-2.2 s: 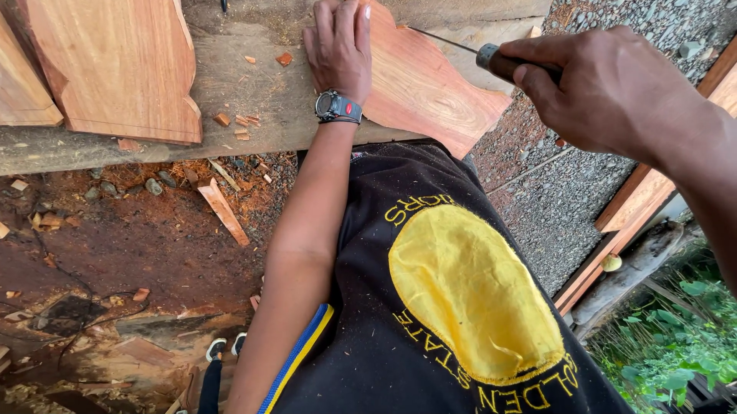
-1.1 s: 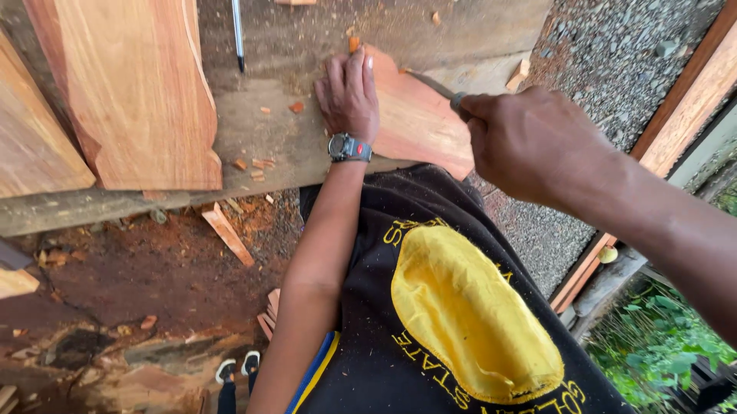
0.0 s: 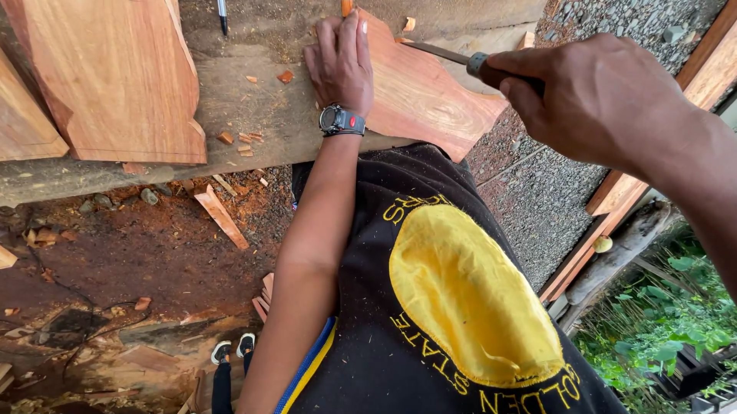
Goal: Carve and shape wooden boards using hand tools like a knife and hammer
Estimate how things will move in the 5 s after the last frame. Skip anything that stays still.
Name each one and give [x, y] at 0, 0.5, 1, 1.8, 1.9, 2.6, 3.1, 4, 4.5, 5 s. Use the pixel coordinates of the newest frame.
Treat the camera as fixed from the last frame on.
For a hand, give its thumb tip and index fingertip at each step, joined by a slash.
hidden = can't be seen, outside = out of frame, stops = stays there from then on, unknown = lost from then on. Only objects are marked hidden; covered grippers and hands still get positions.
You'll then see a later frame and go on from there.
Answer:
wooden-handled knife: [473, 63] [473, 62] [464, 65] [439, 60] [431, 64] [469, 50] [459, 50] [439, 47] [473, 50] [475, 49]
reddish carved wooden board: [421, 92] [420, 92] [419, 92] [403, 89] [400, 92] [417, 91] stops
right hand: [508, 77]/[489, 52] [510, 77]/[489, 50] [489, 85]/[475, 63] [462, 86]/[458, 70] [462, 92]/[453, 68] [499, 71]/[484, 46] [484, 77]/[467, 49] [467, 63]/[450, 41] [508, 75]/[488, 43] [511, 73]/[492, 41]

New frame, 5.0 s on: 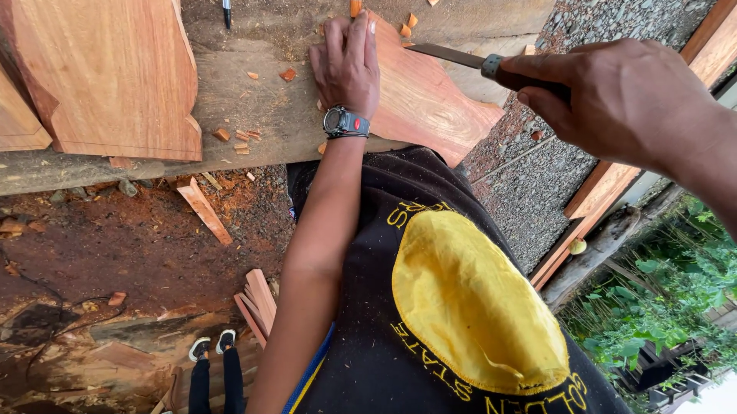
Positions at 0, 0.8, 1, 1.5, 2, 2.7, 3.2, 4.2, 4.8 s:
wooden-handled knife: [487, 66] [478, 68] [468, 70] [462, 44] [487, 62] [487, 63] [488, 61] [439, 60] [469, 77]
right hand: [521, 92]/[503, 58] [511, 94]/[492, 63] [495, 100]/[482, 67] [493, 76]/[473, 45] [517, 98]/[497, 60] [520, 96]/[497, 59] [521, 93]/[498, 56] [486, 87]/[464, 71] [508, 113]/[490, 75]

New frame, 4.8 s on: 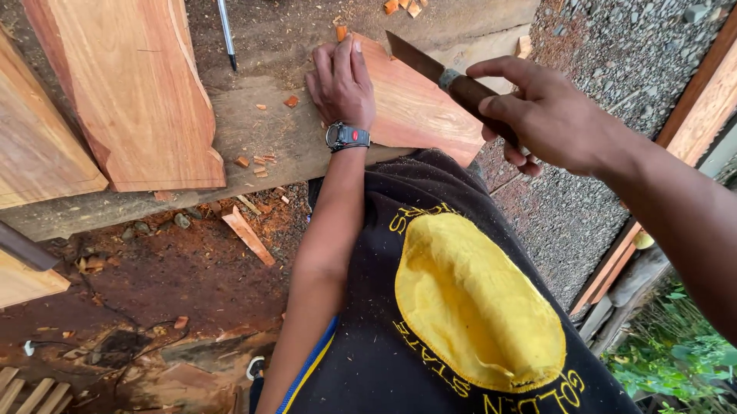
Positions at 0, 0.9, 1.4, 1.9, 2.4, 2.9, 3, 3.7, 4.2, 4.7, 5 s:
wooden-handled knife: [447, 78] [437, 82] [437, 76] [411, 77] [449, 75] [446, 79] [445, 79] [423, 72] [425, 75] [412, 59] [416, 61]
reddish carved wooden board: [415, 103] [412, 107] [412, 107] [403, 108] [411, 108] [409, 108] [409, 109] [404, 106] [404, 104] [392, 101] [401, 114]
right hand: [486, 105]/[469, 73] [479, 101]/[459, 75] [477, 92]/[457, 77] [432, 91]/[429, 81] [476, 88]/[462, 83] [476, 99]/[454, 91] [479, 101]/[454, 92] [453, 91]/[436, 87] [457, 98]/[441, 81] [435, 80]/[428, 92] [435, 69]/[428, 70]

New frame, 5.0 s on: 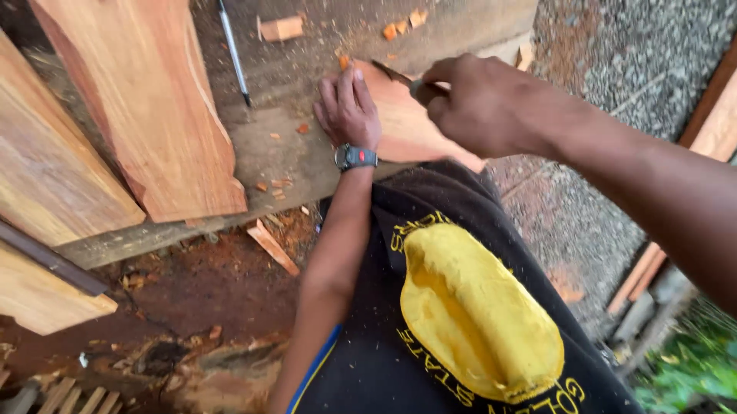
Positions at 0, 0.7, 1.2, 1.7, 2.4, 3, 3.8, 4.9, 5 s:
wooden-handled knife: [412, 85] [404, 83] [545, 98] [549, 208] [609, 132] [595, 124] [461, 169] [436, 175] [437, 177]
reddish carved wooden board: [407, 124] [395, 119] [423, 109] [430, 110] [452, 122] [438, 112] [413, 134] [403, 145] [403, 145]
left hand: [355, 63]/[353, 55] [353, 62]/[352, 52] [369, 106]/[376, 44] [371, 151]/[392, 82] [386, 163]/[392, 154] [371, 167]/[360, 141] [328, 109]/[334, 127] [322, 125]/[328, 138] [322, 126]/[329, 137]
right hand: [429, 93]/[426, 90] [425, 106]/[432, 117] [569, 142]/[556, 104] [550, 246]/[547, 219] [614, 185]/[604, 149] [586, 188]/[585, 154] [525, 204]/[492, 172] [496, 216]/[464, 168] [496, 218]/[464, 168]

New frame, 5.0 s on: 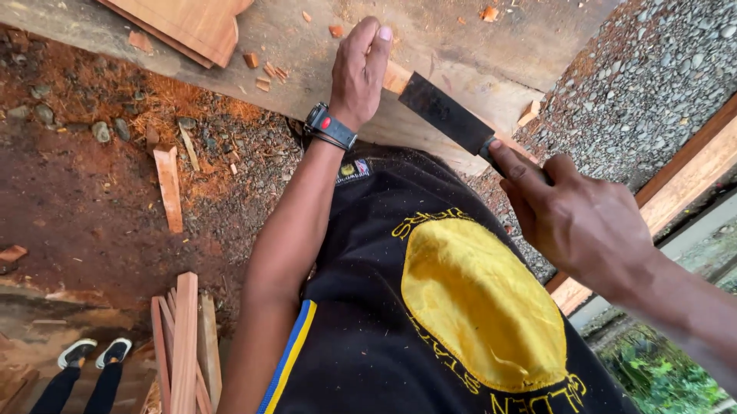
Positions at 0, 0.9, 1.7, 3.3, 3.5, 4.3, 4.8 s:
wooden-handled knife: [469, 132] [472, 138] [556, 142] [527, 183] [531, 179] [543, 174] [544, 176]
reddish carved wooden board: [438, 101] [446, 108] [462, 119] [484, 43] [485, 41] [469, 44] [474, 43]
left hand: [384, 28]/[373, 54] [384, 28]/[376, 54] [408, 81]/[400, 68] outside outside outside outside
right hand: [507, 192]/[494, 138] [503, 192]/[487, 142] [567, 201]/[574, 158] [518, 242]/[534, 209] [524, 237]/[538, 203] [548, 236]/[557, 197] [547, 234]/[551, 198]

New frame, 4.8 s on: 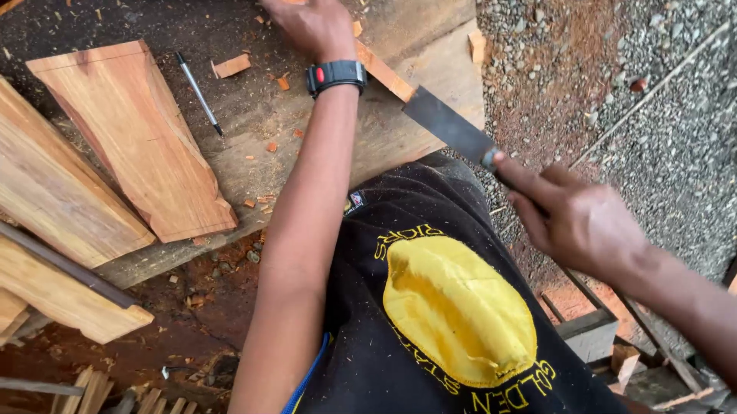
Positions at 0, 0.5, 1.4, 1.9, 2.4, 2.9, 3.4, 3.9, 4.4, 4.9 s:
wooden-handled knife: [474, 146] [525, 142] [484, 143] [479, 149] [478, 146] [566, 113] [601, 116] [540, 125] [440, 130] [414, 107]
reddish carved wooden board: [363, 55] [361, 46] [360, 42] [360, 40] [352, 31] [342, 18] [389, 67] [347, 76] [393, 81] [390, 78]
right hand: [513, 199]/[499, 158] [554, 209]/[554, 155] [516, 191]/[506, 146] [513, 200]/[502, 154] [512, 193]/[505, 147] [574, 170]/[583, 119] [596, 167]/[609, 125] [540, 196]/[560, 141] [469, 192]/[464, 143] [445, 167]/[435, 120]

